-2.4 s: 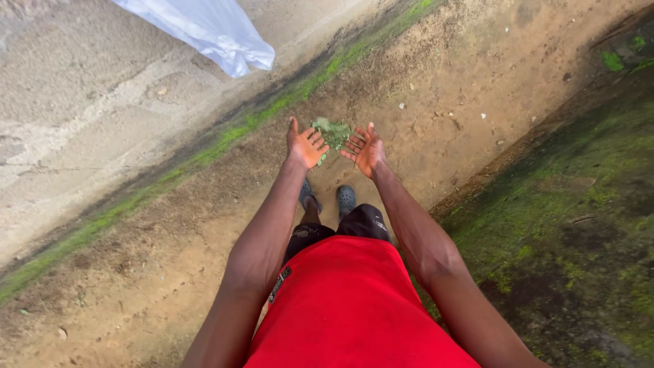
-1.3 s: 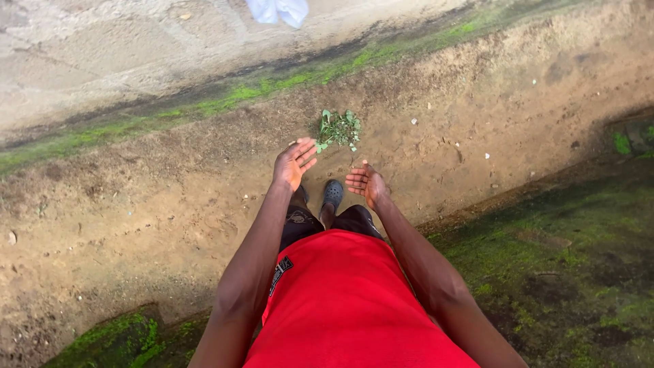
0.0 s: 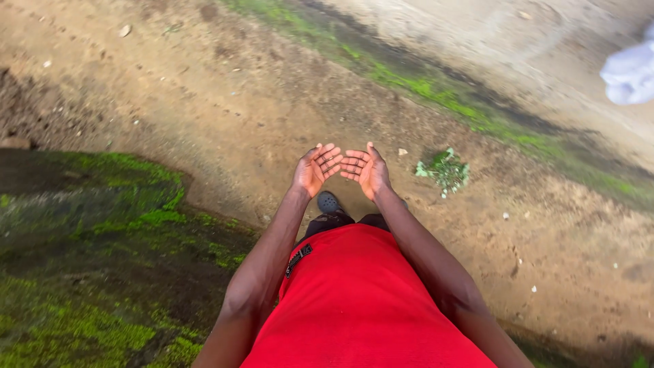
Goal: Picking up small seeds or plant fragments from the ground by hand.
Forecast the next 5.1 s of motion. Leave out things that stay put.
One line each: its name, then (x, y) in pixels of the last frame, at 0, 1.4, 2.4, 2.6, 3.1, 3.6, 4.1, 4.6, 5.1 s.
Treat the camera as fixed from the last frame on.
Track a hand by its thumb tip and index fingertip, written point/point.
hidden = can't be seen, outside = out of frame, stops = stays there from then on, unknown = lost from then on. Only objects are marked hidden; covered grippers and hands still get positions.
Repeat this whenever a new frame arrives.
left hand: (317, 147)/(331, 146) (161, 84)/(178, 75) (15, 33)/(43, 29) (11, 21)/(35, 16) outside outside outside outside outside
right hand: (371, 143)/(347, 153) (198, 33)/(194, 64) outside/(60, 13) outside/(48, 7) outside outside outside outside outside

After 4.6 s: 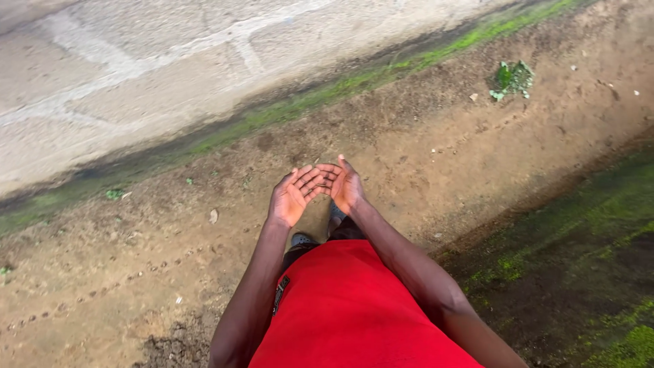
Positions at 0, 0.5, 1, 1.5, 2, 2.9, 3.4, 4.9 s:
left hand: (292, 169)/(311, 166) (298, 159)/(316, 158) (257, 162)/(277, 162) (251, 153)/(271, 155) (272, 131)/(289, 131) (305, 123)/(318, 121) (315, 121)/(334, 119) (316, 143)/(327, 146)
right hand: (343, 155)/(318, 167) (349, 146)/(324, 156) (311, 158)/(286, 166) (300, 140)/(277, 152) (316, 117)/(296, 130) (336, 117)/(320, 119) (349, 122)/(335, 120) (357, 141)/(358, 141)

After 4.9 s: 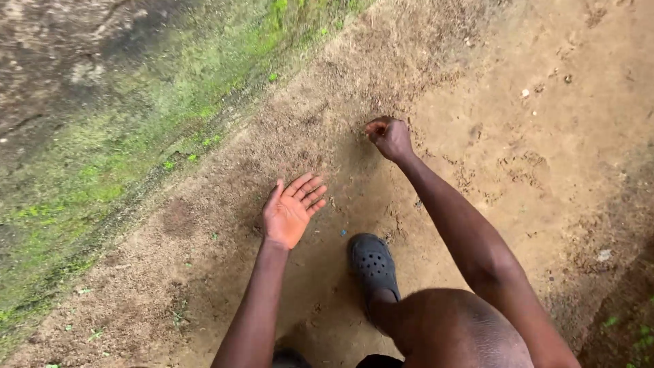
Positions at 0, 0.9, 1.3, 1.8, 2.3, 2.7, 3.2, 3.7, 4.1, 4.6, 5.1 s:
small bunch of green seedlings: hidden hidden hidden hidden hidden hidden hidden hidden hidden (193, 296) (210, 281)
left hand: (277, 182)/(310, 176) (287, 214)/(307, 211) (221, 236)/(234, 233) (206, 255)/(224, 250) (221, 272)/(234, 267) (219, 271)/(233, 267) (217, 262)/(236, 260) (180, 266)/(200, 262) (172, 289)/(200, 280) (176, 284)/(192, 277) (197, 266)/(213, 266)
right hand: (368, 133)/(368, 131) (355, 143)/(356, 143) (293, 182)/(292, 184) (260, 195)/(252, 195) (261, 192)/(259, 196) (244, 204)/(241, 206) (239, 208)/(242, 206) (229, 189)/(229, 187) (220, 249)/(220, 250) (209, 275)/(196, 276) (245, 230)/(243, 228)

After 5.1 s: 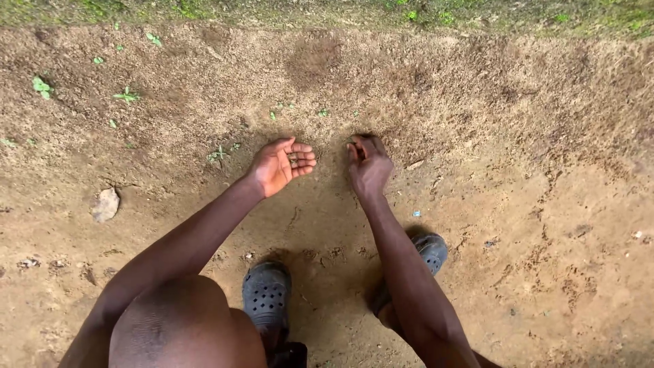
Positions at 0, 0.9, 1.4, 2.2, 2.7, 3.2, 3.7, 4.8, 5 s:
small bunch of green seedlings: (293, 159) (294, 170) (288, 173) (271, 177) (260, 170) (256, 171) (251, 174) (257, 185) (254, 186)
left hand: (294, 135)/(307, 149) (296, 147)/(309, 152) (291, 151)/(302, 159) (271, 156)/(284, 163) (255, 150)/(270, 154) (256, 152)/(271, 158) (250, 155)/(267, 158) (256, 169)/(274, 174) (253, 169)/(270, 174)
right hand: (354, 141)/(353, 138) (319, 163)/(312, 161) (358, 116)/(357, 111) (331, 110)/(327, 109) (277, 157)/(273, 157) (298, 107)/(293, 98) (282, 138)/(278, 139) (275, 118)/(275, 114) (278, 115)/(275, 117)

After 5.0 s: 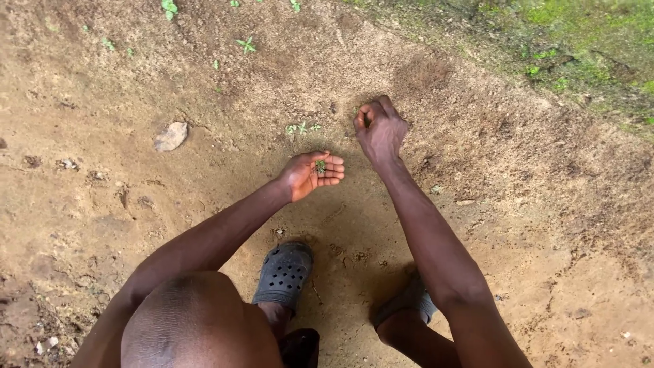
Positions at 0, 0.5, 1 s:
small bunch of green seedlings: (321, 167) (294, 160) (280, 162)
left hand: (327, 150)/(339, 161) (295, 143)/(308, 150) (283, 146)/(297, 153)
right hand: (367, 110)/(364, 111) (313, 144)/(314, 145) (320, 125)/(316, 123)

